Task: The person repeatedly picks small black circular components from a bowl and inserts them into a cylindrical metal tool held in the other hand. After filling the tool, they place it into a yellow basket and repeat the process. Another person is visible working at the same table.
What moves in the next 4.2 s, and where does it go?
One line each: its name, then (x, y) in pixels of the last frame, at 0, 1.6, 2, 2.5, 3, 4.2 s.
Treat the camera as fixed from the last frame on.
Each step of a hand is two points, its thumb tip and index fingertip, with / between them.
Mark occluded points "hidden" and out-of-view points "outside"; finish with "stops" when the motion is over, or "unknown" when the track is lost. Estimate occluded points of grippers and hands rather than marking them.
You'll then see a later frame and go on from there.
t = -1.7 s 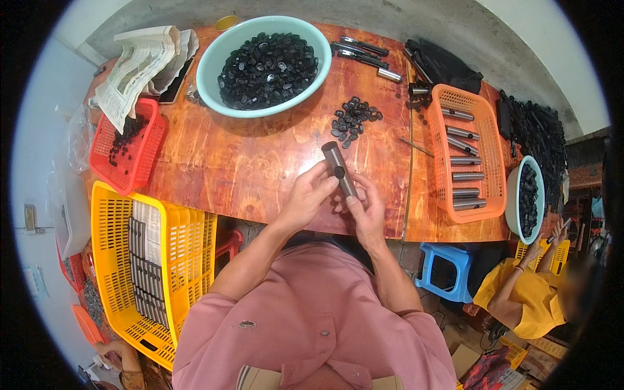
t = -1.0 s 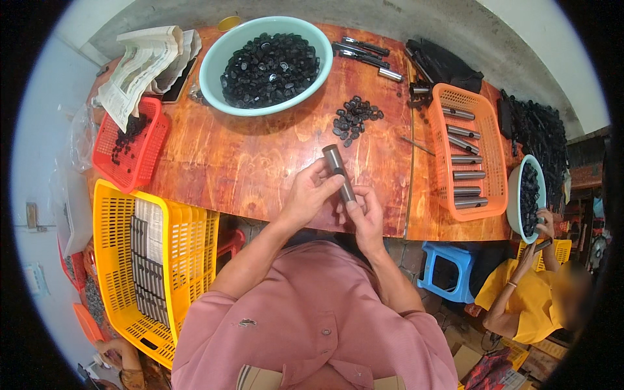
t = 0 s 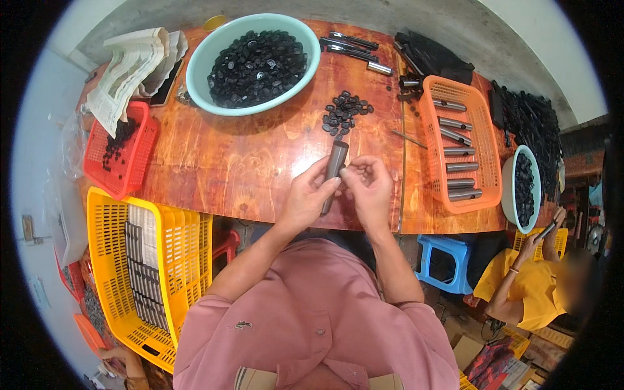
gray metal tube: (332, 177) (326, 181) (325, 199) (301, 205) (312, 212) (336, 195)
left hand: (337, 179)/(338, 158) (328, 173)/(333, 182) (338, 199)/(336, 189) (308, 205)/(301, 188) (302, 207)/(303, 188) (338, 196)/(334, 170)
right hand: (344, 170)/(352, 164) (336, 179)/(337, 177) (332, 179)/(332, 175) (324, 214)/(322, 199) (330, 226)/(322, 213) (347, 189)/(348, 179)

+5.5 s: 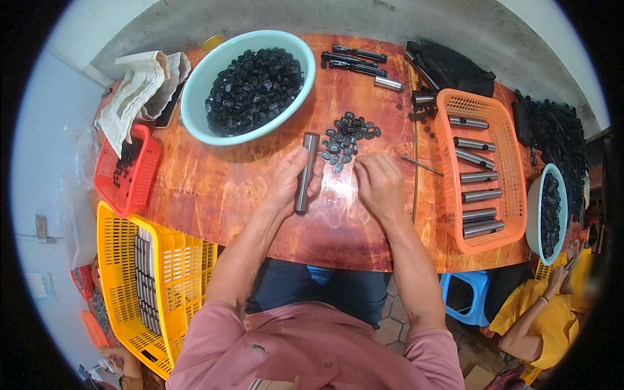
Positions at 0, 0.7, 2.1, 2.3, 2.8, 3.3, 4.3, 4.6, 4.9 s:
gray metal tube: (306, 174) (314, 169) (329, 162) (327, 161) (319, 163) (326, 170) (329, 170) (321, 160) (321, 164)
left hand: (303, 148)/(323, 148) (312, 139)/(331, 143) (325, 144)/(336, 137) (323, 144)/(334, 137) (315, 141)/(332, 134) (326, 156)/(338, 135) (328, 160)/(336, 136) (318, 145)/(325, 127) (315, 144)/(331, 133)
right hand: (360, 165)/(362, 162) (372, 159)/(374, 157) (371, 152)/(373, 153) (368, 153)/(371, 154) (367, 157)/(369, 155) (351, 163)/(351, 153) (348, 157)/(340, 141) (342, 156)/(337, 142) (358, 150)/(356, 141)

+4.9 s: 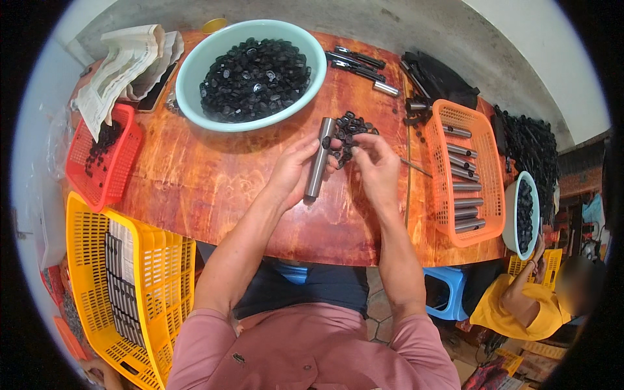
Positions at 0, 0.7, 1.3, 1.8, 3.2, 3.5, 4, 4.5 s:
gray metal tube: (319, 160) (317, 157) (318, 157) (319, 158) (325, 162) (329, 163) stops
thin metal tweezers: (416, 168) (416, 168) (416, 168) (416, 168) (401, 149) (372, 149) (370, 151) (357, 149)
left hand: (316, 139)/(330, 130) (313, 137)/(327, 127) (312, 137)/(326, 127) (315, 137)/(329, 128) (321, 140)/(336, 132) (328, 143)/(343, 137) (330, 146)/(345, 138) (335, 148)/(348, 136)
right hand: (356, 148)/(354, 139) (379, 143)/(377, 132) (364, 146)/(365, 138) (362, 145)/(361, 138) (408, 148)/(405, 142) (382, 148)/(380, 141) (375, 149)/(373, 143) (358, 150)/(356, 144)

